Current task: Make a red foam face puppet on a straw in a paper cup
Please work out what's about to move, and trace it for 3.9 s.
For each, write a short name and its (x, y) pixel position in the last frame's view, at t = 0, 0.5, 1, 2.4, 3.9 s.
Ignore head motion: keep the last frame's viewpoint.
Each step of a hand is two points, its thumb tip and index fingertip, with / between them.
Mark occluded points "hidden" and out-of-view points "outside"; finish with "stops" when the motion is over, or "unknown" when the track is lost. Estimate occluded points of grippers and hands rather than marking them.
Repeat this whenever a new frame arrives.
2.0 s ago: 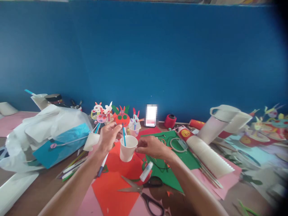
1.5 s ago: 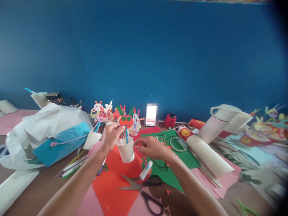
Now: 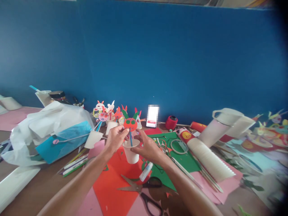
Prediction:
red foam face with green ears: (130, 124) (131, 124) (128, 123) (139, 129) (156, 118)
white paper cup with blue straw: (131, 151) (130, 152) (128, 150) (138, 157) (148, 145)
left hand: (129, 129)/(129, 132) (129, 129)/(130, 133) (127, 128)/(126, 132) (136, 134)/(138, 134) (149, 152)/(152, 142)
right hand: (133, 150)/(135, 130) (134, 151)/(134, 130) (143, 136)/(140, 136) (139, 135)/(137, 134) (154, 124)/(151, 120)

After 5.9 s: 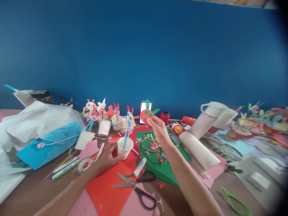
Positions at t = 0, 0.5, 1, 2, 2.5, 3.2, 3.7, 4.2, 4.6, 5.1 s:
red foam face with green ears: (147, 116) (146, 116) (145, 117) (144, 118) (145, 117) (143, 118) (139, 121) (133, 124) (131, 126) (129, 127)
white paper cup with blue straw: (125, 148) (123, 147) (122, 148) (122, 148) (122, 148) (121, 151) (122, 159) (124, 159) (126, 159) (126, 160)
left hand: (124, 155)/(125, 144) (123, 155)/(123, 145) (117, 154)/(120, 144) (108, 142)/(109, 147) (122, 135)/(124, 132) (125, 133)/(124, 133) (126, 134)/(126, 134) (128, 137)/(129, 135) (129, 138)/(129, 134) (128, 139)/(128, 136)
right hand: (148, 119)/(145, 120) (148, 119)/(145, 121) (147, 120)/(144, 121) (145, 121)/(142, 121) (147, 120)/(144, 121) (145, 121)/(143, 122) (142, 123)/(140, 127) (136, 127)/(137, 131) (135, 129)/(135, 130) (133, 130)/(134, 131)

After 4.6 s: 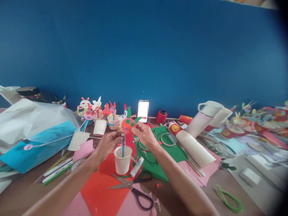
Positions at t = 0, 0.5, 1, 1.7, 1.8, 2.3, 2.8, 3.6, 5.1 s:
red foam face with green ears: (128, 125) (126, 127) (126, 127) (125, 128) (125, 128) (124, 130) stops
right hand: (132, 128)/(132, 130) (130, 130)/(130, 131) (130, 130)/(130, 132) (129, 131)/(130, 133) (129, 131)/(129, 133) (128, 132)/(128, 134) (128, 133)/(128, 135) (127, 134)/(126, 133) (125, 136)/(125, 135)

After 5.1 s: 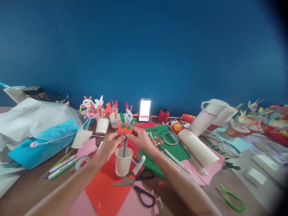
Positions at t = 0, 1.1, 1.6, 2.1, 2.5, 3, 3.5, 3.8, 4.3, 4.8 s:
red foam face with green ears: (125, 129) (124, 127) (123, 126) (122, 125) (121, 125) (117, 124) (113, 122) (110, 126) (119, 134) (119, 134)
white paper cup with blue straw: (123, 161) (121, 159) (121, 158) (120, 157) (119, 157) (118, 160) (115, 169) (115, 173) (114, 169) (118, 165)
strip of clear tape: hidden hidden hidden hidden (163, 130) (151, 139) (139, 138) hidden hidden hidden
left hand: (127, 138)/(129, 135) (126, 135)/(127, 136) (125, 133)/(123, 138) (123, 132)/(121, 138) (123, 133)/(120, 139) (119, 132)/(121, 132) (112, 134)/(115, 137) (115, 139)/(118, 141) (118, 140)/(123, 136) (121, 140)/(123, 135)
right hand: (127, 135)/(127, 134) (133, 129)/(131, 129) (175, 133)/(177, 136) (174, 135)/(173, 137) (166, 131)/(168, 135) (155, 136)/(155, 138) (147, 140)/(145, 143) (134, 133)/(131, 136) (126, 139)/(124, 143) (127, 140)/(124, 141)

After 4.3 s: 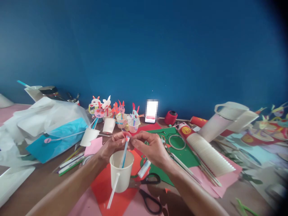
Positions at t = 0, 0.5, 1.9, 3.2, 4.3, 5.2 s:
red foam face with green ears: (126, 136) (126, 136) (123, 128) hidden hidden hidden
white paper cup with blue straw: (121, 171) (125, 167) (148, 139) (143, 152) (139, 165) (135, 160)
left hand: (125, 141)/(129, 138) (128, 142)/(130, 136) (122, 132)/(121, 136) (136, 140)/(138, 142) (132, 140)/(134, 148) (132, 143)/(134, 148)
right hand: (134, 141)/(131, 145) (134, 142)/(131, 143) (154, 126)/(152, 128) (139, 139)/(136, 140) (138, 141)/(137, 143) (139, 141)/(137, 144)

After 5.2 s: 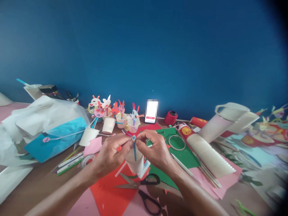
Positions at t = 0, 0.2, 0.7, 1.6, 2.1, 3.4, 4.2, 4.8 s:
white paper cup with blue straw: (135, 161) (134, 159) (133, 158) (135, 167) (135, 176) (128, 186) (135, 189) (131, 191)
left hand: (132, 143)/(134, 148) (131, 143)/(134, 147) (131, 144)/(134, 147) (132, 142)/(132, 148) (130, 138)/(130, 149) (132, 140)/(134, 133) (132, 141)/(130, 140) (129, 141)/(129, 142)
right hand: (139, 141)/(136, 144) (138, 142)/(136, 144) (138, 143)/(136, 145) (139, 144)/(136, 146) (139, 141)/(139, 143) (137, 139)/(135, 138) (137, 139)/(131, 137) (135, 141)/(130, 140)

